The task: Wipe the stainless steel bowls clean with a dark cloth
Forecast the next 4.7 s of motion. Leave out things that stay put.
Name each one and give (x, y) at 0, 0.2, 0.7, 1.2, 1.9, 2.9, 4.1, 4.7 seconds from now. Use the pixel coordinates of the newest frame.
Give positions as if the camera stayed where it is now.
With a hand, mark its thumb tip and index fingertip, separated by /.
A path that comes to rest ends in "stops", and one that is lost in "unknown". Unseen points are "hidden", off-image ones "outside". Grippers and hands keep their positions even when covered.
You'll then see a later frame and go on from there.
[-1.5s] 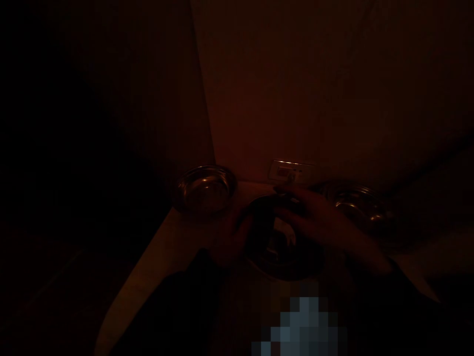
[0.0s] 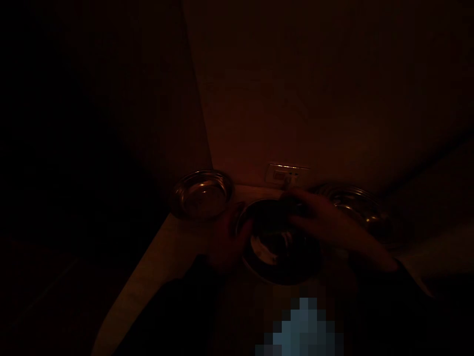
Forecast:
dark cloth: (293, 209) (290, 216) (271, 230) (271, 231) (274, 231) (263, 249) (265, 242) (274, 235)
left hand: (251, 220)/(247, 204) (244, 213)/(244, 206) (244, 213)/(250, 208) (243, 213)/(250, 208) (242, 213)/(251, 210) (242, 213)/(252, 212) stops
right hand: (287, 215)/(278, 203) (286, 219)/(276, 207) (272, 231)/(263, 223) (271, 236)/(261, 221) (272, 235)/(268, 220) (265, 263)/(248, 251) (262, 252)/(248, 239) (272, 241)/(260, 225)

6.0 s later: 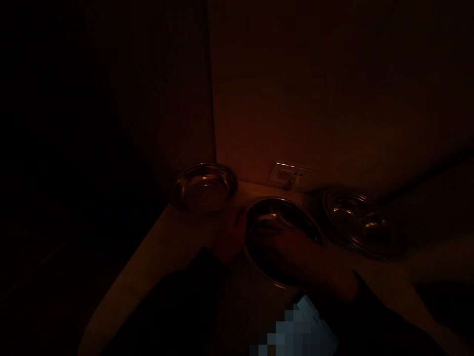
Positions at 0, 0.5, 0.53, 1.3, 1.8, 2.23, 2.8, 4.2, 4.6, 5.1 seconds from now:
dark cloth: (270, 239) (273, 233) (273, 233) (270, 240) (273, 232) (274, 233) (272, 240) hidden (280, 225) (278, 229)
left hand: (247, 211)/(253, 209) (246, 213)/(253, 211) (246, 213)/(253, 211) (246, 212)/(255, 211) (246, 212)/(253, 212) (246, 213)/(253, 213) (249, 211)/(256, 207) (297, 315)/(327, 285) (293, 327)/(320, 263) (252, 216)/(247, 201)
right hand: (268, 249)/(246, 241) (265, 241)/(252, 232) (266, 239)/(253, 230) (267, 249)/(248, 238) (267, 245)/(250, 231) (270, 243)/(255, 229) (273, 251)/(250, 241) unknown

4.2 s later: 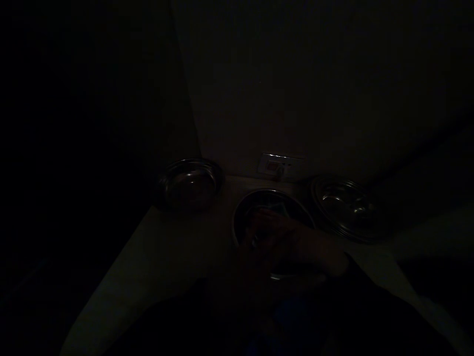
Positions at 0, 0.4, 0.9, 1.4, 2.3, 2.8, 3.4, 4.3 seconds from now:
dark cloth: hidden (270, 218) (268, 222) (269, 226) (266, 237) (274, 232) (271, 238) (268, 230)
stainless steel bowl: (274, 233) (274, 233) (274, 233) (278, 234) (279, 242) stops
left hand: (288, 308)/(316, 276) (285, 320)/(308, 255) (238, 212)/(235, 196) (241, 212)/(244, 205) (242, 213)/(244, 200) (241, 214)/(246, 201) stops

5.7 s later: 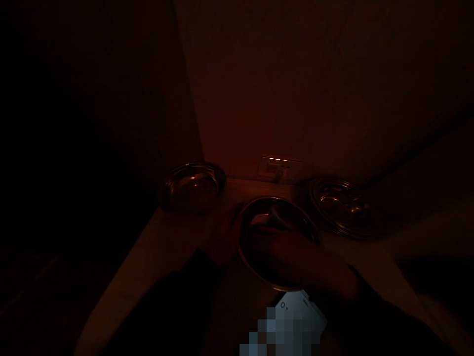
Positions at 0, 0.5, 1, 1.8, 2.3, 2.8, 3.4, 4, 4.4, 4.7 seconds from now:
dark cloth: (267, 240) (273, 228) (268, 236) (270, 235) (272, 238) (272, 237) (270, 236) (271, 233) (272, 231) (272, 228)
right hand: (266, 254)/(238, 247) (267, 238)/(252, 227) (265, 249)/(243, 244) (270, 245)/(253, 241) (271, 249)/(259, 252) (268, 248)/(255, 248) (266, 250)/(250, 250) unknown

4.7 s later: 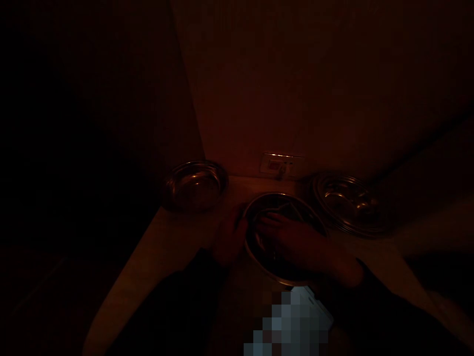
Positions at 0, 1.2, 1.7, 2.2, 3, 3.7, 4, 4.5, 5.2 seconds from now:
right hand: (272, 239)/(253, 228) (272, 251)/(249, 253) (274, 233)/(258, 223) (271, 249)/(249, 247) (277, 238)/(260, 231) (273, 248)/(255, 245) (279, 236)/(264, 228) (279, 236)/(263, 227) (279, 242)/(260, 236)

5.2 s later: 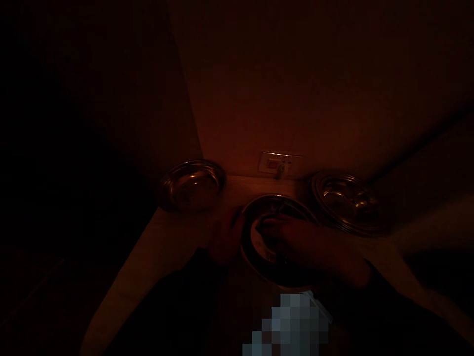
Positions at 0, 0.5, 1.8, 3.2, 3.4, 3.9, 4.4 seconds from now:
right hand: (278, 242)/(259, 236) (274, 245)/(256, 241) (276, 240)/(259, 234) (275, 241)/(257, 237) (272, 247)/(255, 248) (270, 236)/(255, 227) unknown

